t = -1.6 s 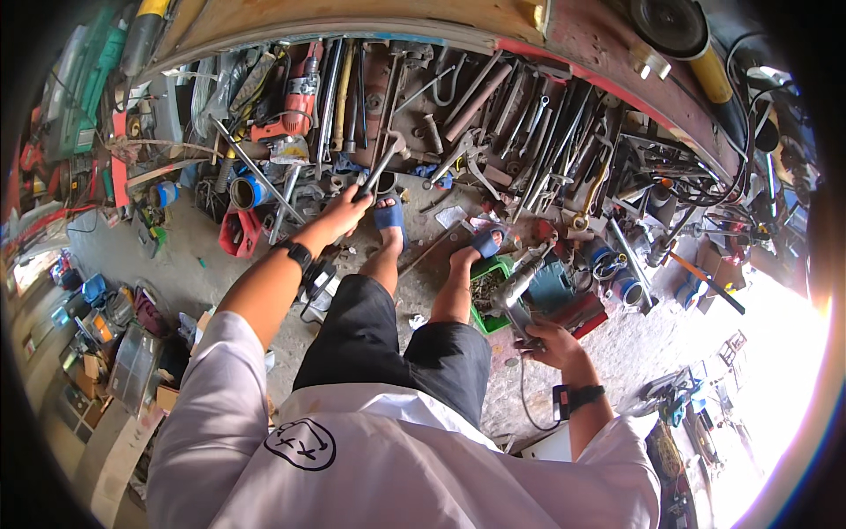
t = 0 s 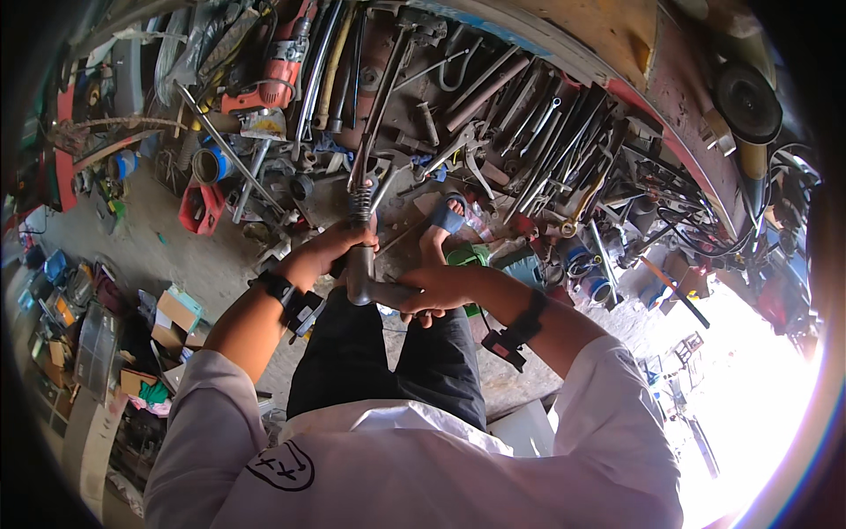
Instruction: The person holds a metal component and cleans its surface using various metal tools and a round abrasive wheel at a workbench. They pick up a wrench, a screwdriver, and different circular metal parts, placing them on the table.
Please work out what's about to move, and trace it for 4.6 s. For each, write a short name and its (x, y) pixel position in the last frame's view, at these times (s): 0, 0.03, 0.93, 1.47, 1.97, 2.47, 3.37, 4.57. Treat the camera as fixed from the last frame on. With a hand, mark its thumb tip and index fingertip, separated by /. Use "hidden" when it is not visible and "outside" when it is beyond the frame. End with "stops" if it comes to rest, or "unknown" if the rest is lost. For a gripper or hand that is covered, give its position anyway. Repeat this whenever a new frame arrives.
claw hammer with dark grip: (381, 192) (374, 190) (321, 249) (328, 253) (322, 258) (322, 253) (326, 256) (325, 268)
silver pneumatic air chisel with spring: (361, 264) (353, 265) (307, 316) (322, 321) (318, 324) (313, 319) (319, 322) (323, 328)
rusty pinkish metal pipe: (488, 91) (488, 91) (479, 94) (487, 94) (326, 37) (335, 62) stops
bent U-shaped metal rods: (455, 69) (455, 69) (455, 69) (455, 69) (455, 69) (455, 69) (467, 70) (434, 95)
left hand: (368, 244)/(368, 242) (363, 247)/(364, 244) (315, 298)/(315, 298) (328, 300)/(326, 299) (323, 302)/(324, 304) (317, 297)/(321, 301) (323, 299)/(323, 299) (323, 305)/(328, 310)
right hand: (396, 316)/(398, 311) (390, 317)/(391, 312) (449, 89)/(460, 97) (451, 91)/(458, 94) (302, 74)/(327, 70) (333, 84)/(339, 66) (446, 77)/(464, 63) (416, 91)/(422, 88)

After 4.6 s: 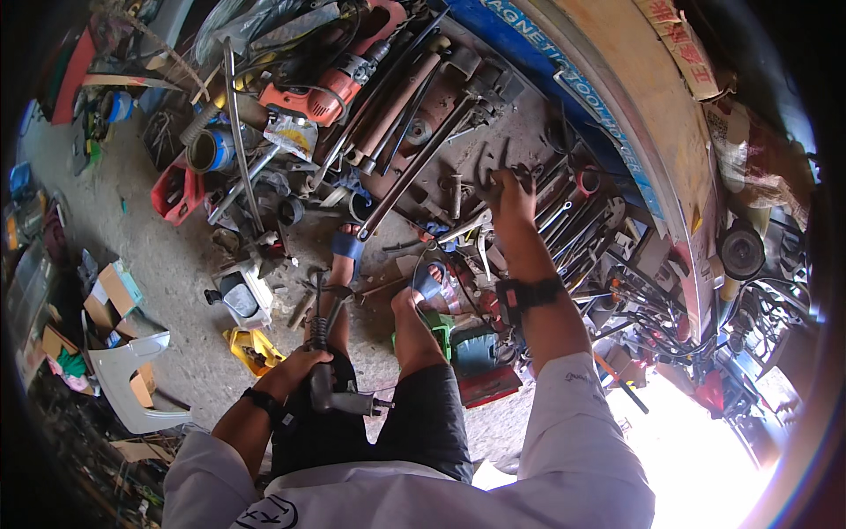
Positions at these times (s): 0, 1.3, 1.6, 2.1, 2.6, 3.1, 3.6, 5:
claw hammer with dark grip: (334, 316) (322, 302) (332, 298) (333, 305) (335, 302) (340, 308) (343, 272) (372, 143)
silver pneumatic air chisel with spring: (321, 381) (308, 370) (317, 366) (318, 374) (320, 369) (321, 375) (325, 357) (339, 226)
bent U-shaped metal rods: (496, 175) (422, 122) (422, 122) (422, 122) (422, 122) (422, 122) (422, 122) hidden
short thick metal bolt: (456, 197) (456, 197) (463, 179) (430, 129) hidden hidden hidden hidden
left hand: (327, 356)/(328, 362) (315, 345)/(315, 349) (324, 342)/(324, 347) (325, 346)/(325, 351) (328, 344)/(327, 350) (334, 348)/(332, 355) (342, 333)/(333, 310) (361, 202)/(353, 192)
right hand: (495, 169)/(499, 168) (449, 192)/(468, 186) (450, 191)/(462, 190) (420, 140)/(428, 144) (430, 207)/(445, 194) (449, 140)/(453, 142) (474, 210)/(503, 206) (454, 209)/(458, 206)

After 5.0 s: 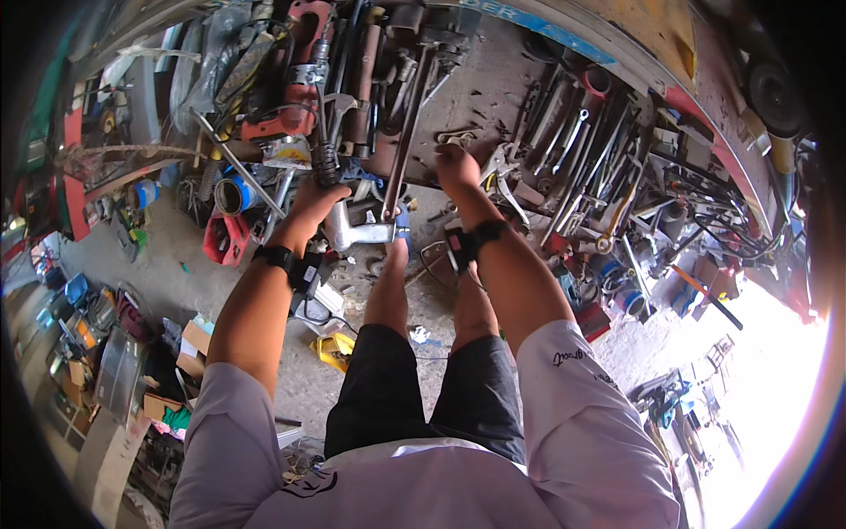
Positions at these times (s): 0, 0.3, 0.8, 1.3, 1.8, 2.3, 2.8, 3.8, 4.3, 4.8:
claw hammer with dark grip: (336, 132) (369, 127) (367, 134) (250, 138) (332, 124) (327, 109) (321, 118) (331, 156) (306, 153) (288, 165)
silver pneumatic air chisel with spring: (336, 217) (368, 207) (357, 213) (297, 234) (338, 212) (321, 197) (315, 203) (324, 220) (304, 220) (327, 257)
silver locking clamp pliers: (498, 169) (496, 170) (497, 163) (376, 70) stops
blue and yellow checked cloth: hidden hidden (467, 181) (372, 95) (377, 90) stops
left hand: (345, 189)/(339, 182) (386, 178)/(377, 174) (368, 187)/(368, 185) (288, 212)/(287, 195) (334, 176)/(329, 171) (340, 174)/(331, 169) (335, 179)/(325, 172) (340, 202)/(330, 196) (324, 208)/(318, 201) (314, 241)/(318, 229)
right hand: (453, 159)/(458, 154) (471, 182)/(508, 192) (483, 183)/(493, 188) (382, 137)/(394, 112) (459, 216)/(432, 211) (591, 142)/(574, 131) (699, 172)/(675, 165) (748, 157)/(763, 191) (660, 133)/(647, 152) (352, 311)/(362, 280)

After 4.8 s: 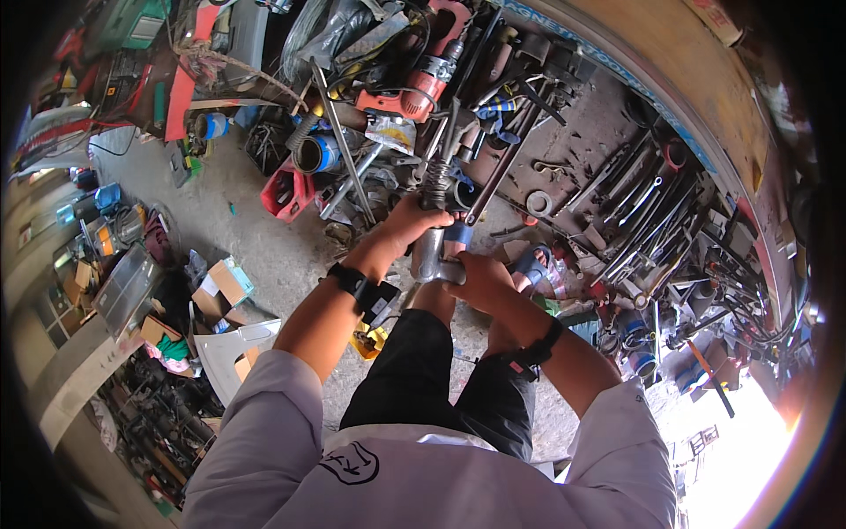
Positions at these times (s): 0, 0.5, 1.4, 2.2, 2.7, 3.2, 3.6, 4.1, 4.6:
claw hammer with dark grip: (451, 149) (408, 168) (354, 242) (417, 204) (576, 224) (548, 194) (539, 213) (539, 221) (521, 231)
silver pneumatic air chisel with spring: (431, 241) (473, 236) (462, 101) (457, 121) stops
long flat metal wrench: (591, 183) (591, 183) (591, 183) (591, 183) (591, 183) (591, 183) (607, 171) (597, 173) (621, 190)
left hand: (457, 220)/(456, 212) (397, 189)/(392, 213) (357, 259)/(354, 274) (412, 236)/(408, 251) (548, 258)/(536, 260) (539, 225)/(534, 233) (529, 242)/(522, 253) (528, 246)/(519, 254) (506, 255)/(500, 268)
right hand: (453, 291)/(466, 268) (490, 286)/(507, 265) (467, 149)/(475, 137) (470, 194)/(482, 167) (586, 200)/(578, 206) (590, 216)/(598, 217) (581, 202)/(592, 208) (579, 192)/(585, 201) (612, 215)/(605, 221)

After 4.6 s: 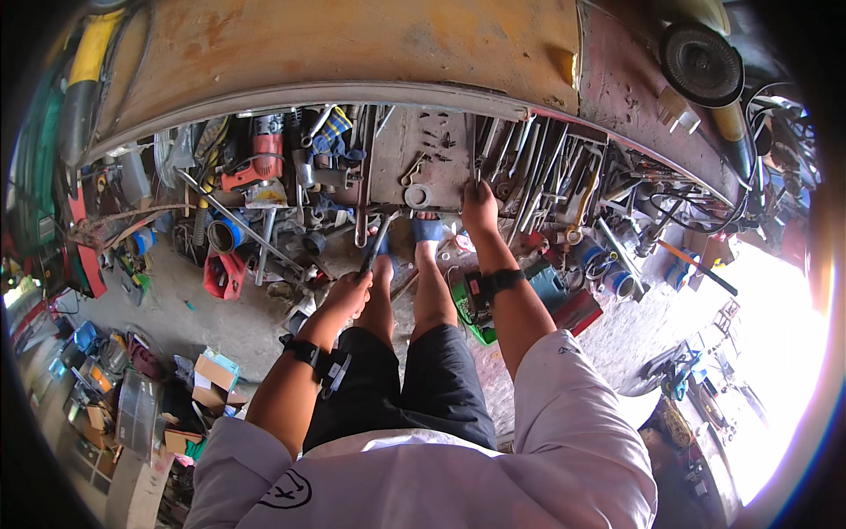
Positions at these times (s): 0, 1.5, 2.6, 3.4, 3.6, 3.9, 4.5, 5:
claw hammer with dark grip: (375, 246) (342, 263) (344, 252) (251, 404) (267, 449) (324, 503) (341, 506) (248, 459)
long flat metal wrench: (473, 152) (304, 125) (333, 128) hidden hidden hidden hidden hidden
left hand: (369, 274)/(370, 288) (340, 286)/(337, 293) (344, 273)/(341, 288) (263, 433)/(274, 435) (287, 464)/(291, 472) (326, 500)/(333, 506) (345, 511)/(352, 518) (257, 480)/(262, 486)
right hand: (468, 185)/(467, 193) (314, 179)/(321, 187) (351, 176)/(346, 166) (90, 438)/(80, 424) unknown

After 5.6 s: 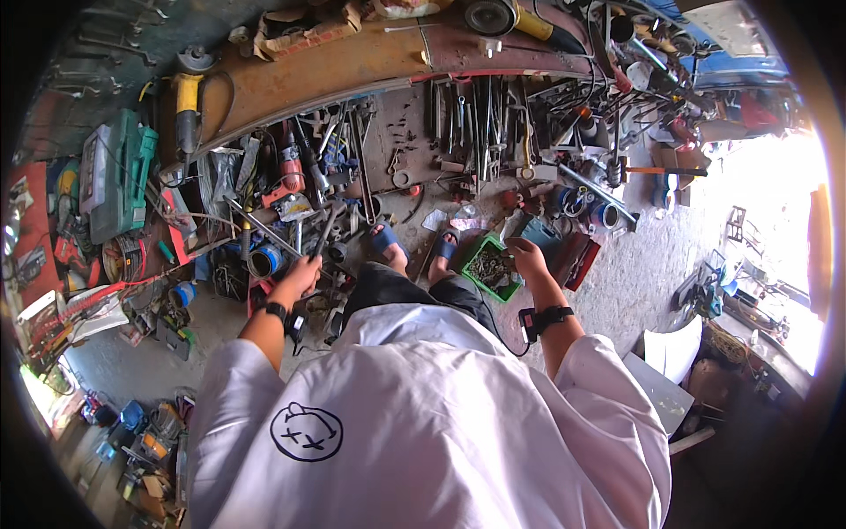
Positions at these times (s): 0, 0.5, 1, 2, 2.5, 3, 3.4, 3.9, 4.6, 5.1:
claw hammer with dark grip: (322, 235) (354, 186) (344, 159) (348, 147) stops
left hand: (320, 257)/(319, 269) (364, 198)/(363, 208) (353, 179)/(353, 187) (384, 165)/(385, 168) (364, 192)/(365, 190) (352, 219)/(354, 218) (390, 164)/(393, 167) (383, 162)/(389, 165) stops
right hand: (509, 243)/(504, 240) (494, 195)/(491, 195) (448, 155)/(448, 152) (426, 151)/(427, 147) (425, 153)/(426, 148) (431, 152)/(429, 147) (415, 159)/(415, 154) (407, 156)/(404, 152) (396, 160)/(395, 154) (419, 161)/(421, 155)

